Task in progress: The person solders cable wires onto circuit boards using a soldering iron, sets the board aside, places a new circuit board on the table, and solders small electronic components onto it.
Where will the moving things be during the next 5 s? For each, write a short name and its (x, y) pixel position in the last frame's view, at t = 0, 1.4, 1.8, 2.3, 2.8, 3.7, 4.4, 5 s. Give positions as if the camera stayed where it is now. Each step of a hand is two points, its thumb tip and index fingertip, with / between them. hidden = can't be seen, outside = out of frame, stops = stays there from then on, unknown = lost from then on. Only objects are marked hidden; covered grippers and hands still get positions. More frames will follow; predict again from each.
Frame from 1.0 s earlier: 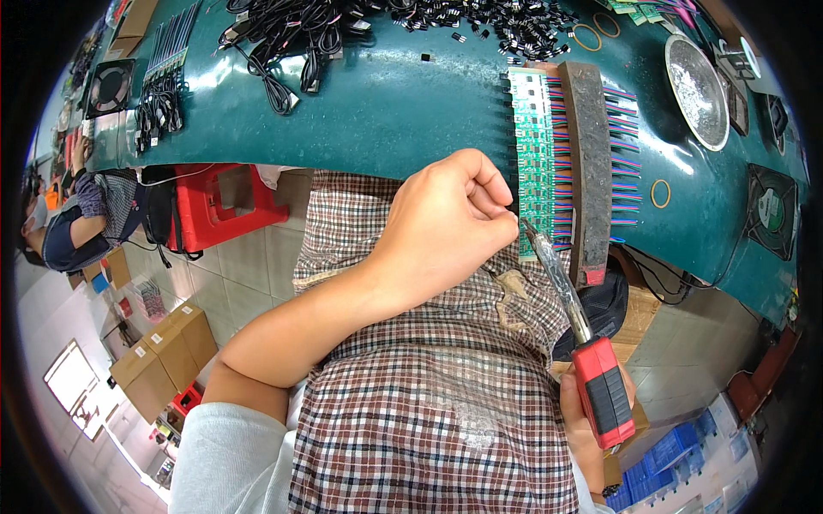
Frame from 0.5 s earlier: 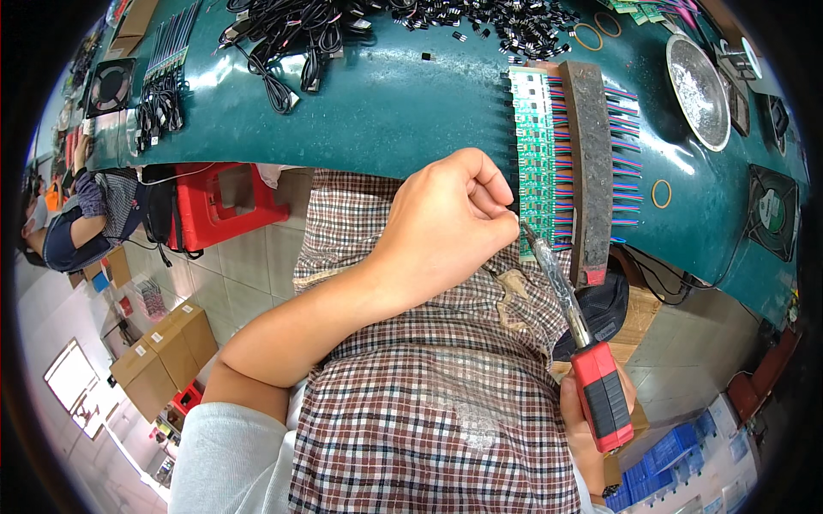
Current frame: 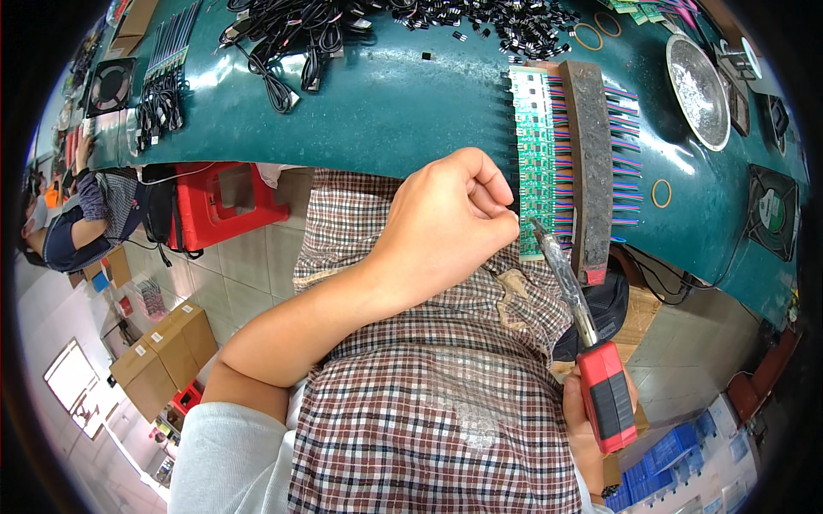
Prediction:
red and black soldering iron: (592, 350) (611, 346) (615, 346) (597, 337) (608, 340) (590, 352) stops
small black electronic component: (427, 55) (425, 52) (451, 90) (485, 200) (502, 228) (517, 226) stops
left hand: (508, 218)/(496, 201) (417, 54)/(415, 45) (441, 96)/(431, 92) (469, 195)/(472, 191) (499, 240)/(489, 219) (511, 227)/(496, 215) (512, 223)/(496, 212) unknown

